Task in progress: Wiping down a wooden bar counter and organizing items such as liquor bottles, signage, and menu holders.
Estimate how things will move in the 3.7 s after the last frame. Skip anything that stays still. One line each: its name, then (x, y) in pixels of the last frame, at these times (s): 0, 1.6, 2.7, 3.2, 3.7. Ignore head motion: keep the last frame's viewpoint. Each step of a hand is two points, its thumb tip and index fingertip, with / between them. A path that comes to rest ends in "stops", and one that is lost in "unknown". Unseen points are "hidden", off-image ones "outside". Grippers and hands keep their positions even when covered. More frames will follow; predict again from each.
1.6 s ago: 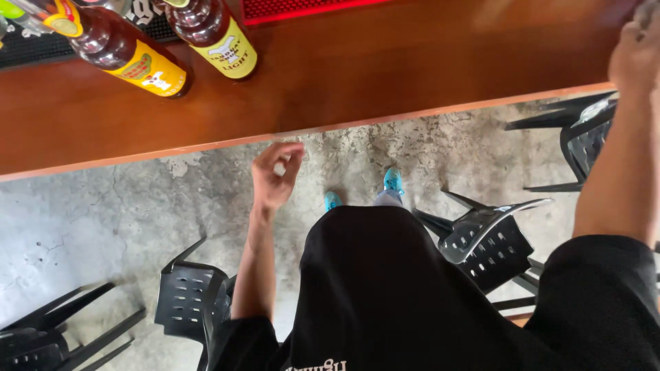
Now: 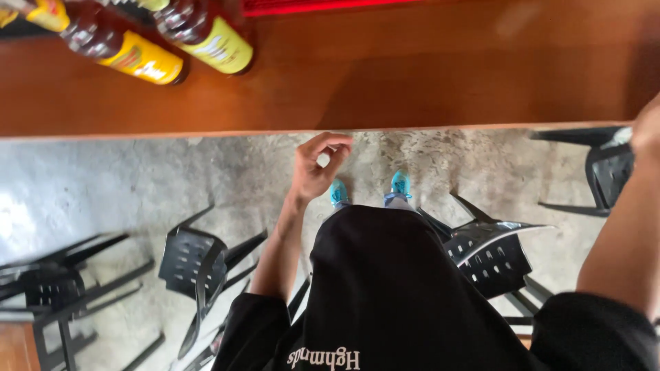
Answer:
grey cleaning cloth: hidden (265, 93) (498, 90) (501, 87) (476, 77)
left hand: (343, 148)/(348, 140) (200, 123)/(178, 102) unknown

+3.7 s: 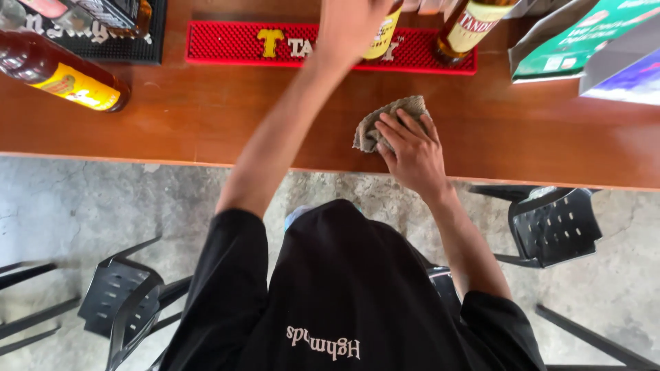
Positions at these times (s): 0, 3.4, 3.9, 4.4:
grey cleaning cloth: (388, 122) (286, 112) (274, 117) (271, 117)
right hand: (381, 147)/(379, 125) (232, 138)/(241, 109) (236, 143)/(243, 115) (239, 138)/(242, 112)

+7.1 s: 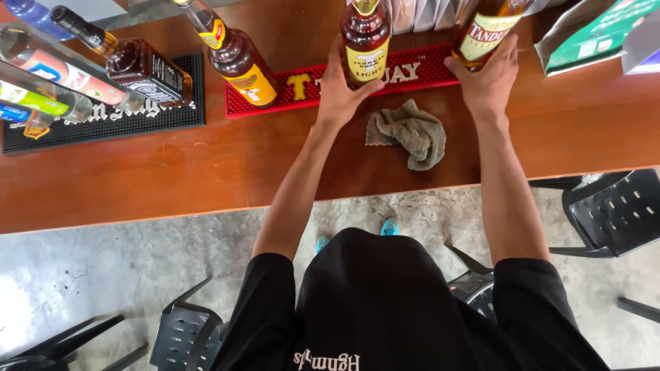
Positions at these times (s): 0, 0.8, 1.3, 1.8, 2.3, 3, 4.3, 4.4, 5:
grey cleaning cloth: (409, 133) (603, 120) (352, 140) (370, 137) (456, 103) (476, 99) (207, 173) (190, 187) (317, 184)
rum bottle with pale yellow Light label: (366, 45) (341, 79) stops
Tanduay bottle with cream label and red cap: (487, 33) (443, 66) stops
left hand: (385, 85)/(344, 40) (372, 173)/(373, 168) (277, 223)/(276, 220) (228, 162)/(224, 154) (234, 130)/(209, 112) (235, 125)/(213, 112) (179, 238)/(171, 231) (171, 238)/(162, 231) (307, 203)/(300, 174)
right hand: (451, 64)/(496, 39) (583, 146)/(605, 123) (344, 172)/(336, 156) (351, 157)/(368, 137) (463, 114)/(475, 95) (488, 100)/(489, 100) (195, 202)/(193, 195) (176, 214)/(170, 207) (297, 216)/(301, 183)

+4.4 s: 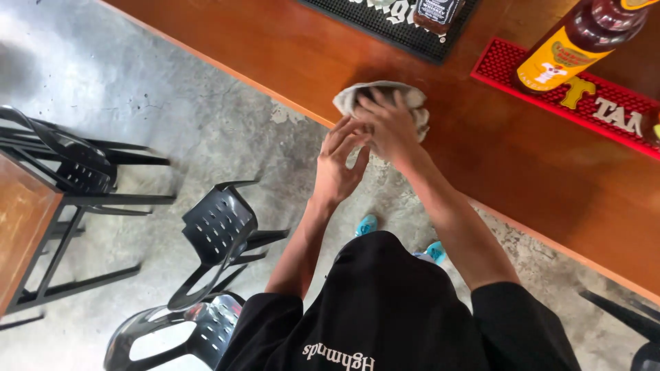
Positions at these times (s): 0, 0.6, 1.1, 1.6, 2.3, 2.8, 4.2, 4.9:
grey cleaning cloth: (384, 105) (528, 189) outside outside outside (643, 240) stops
left hand: (365, 149)/(366, 136) (534, 207)/(547, 173) outside outside outside outside outside outside
right hand: (362, 125)/(362, 113) (505, 212)/(544, 184) outside outside outside outside outside outside

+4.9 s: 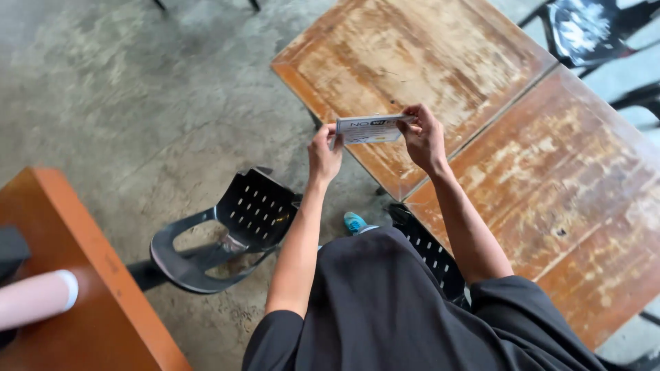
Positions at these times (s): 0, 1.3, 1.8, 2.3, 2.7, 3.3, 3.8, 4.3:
white No WiFi sign: (371, 129) (457, 99) stops
purple Buy 5 Get 1 promo stand: outside outside outside outside outside (355, 128) (518, 143) (529, 150)
left hand: (340, 132)/(336, 127) (291, 189)/(288, 183) outside outside outside (326, 176)/(317, 171) (445, 154)/(454, 138) (426, 160)/(428, 136)
right hand: (397, 121)/(404, 110) (387, 92)/(392, 69) (142, 361)/(113, 361) outside (144, 340)/(128, 337) (393, 147)/(396, 134) (516, 173)/(534, 161) (533, 172)/(532, 168)

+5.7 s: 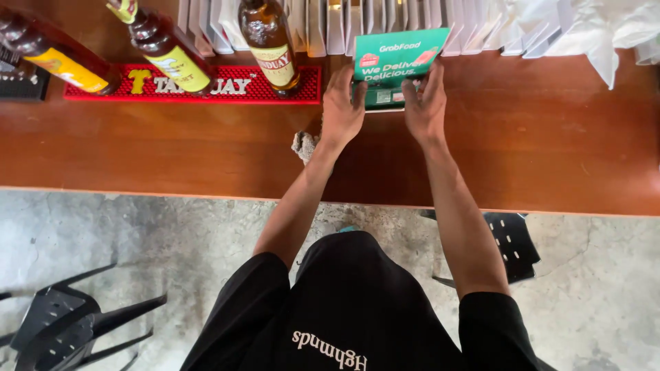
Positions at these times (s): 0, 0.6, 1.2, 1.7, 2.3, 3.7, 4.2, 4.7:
grey cleaning cloth: (304, 145) (304, 145) (304, 145) (304, 145) (304, 145) (304, 145) (304, 145) (351, 146)
green GrabFood sign: (394, 68) (497, 137) (523, 180) outside outside outside hidden hidden
left hand: (365, 82)/(360, 66) (467, 126)/(469, 116) (500, 167)/(510, 150) (638, 294)/(652, 284) outside (611, 331)/(617, 332) (356, 220)/(359, 214) (321, 225)/(321, 220)
right hand: (409, 82)/(421, 63) (509, 152)/(521, 148) (527, 210)/(556, 200) (621, 341)/(646, 339) outside outside (413, 234)/(418, 207) (351, 170)/(348, 148)

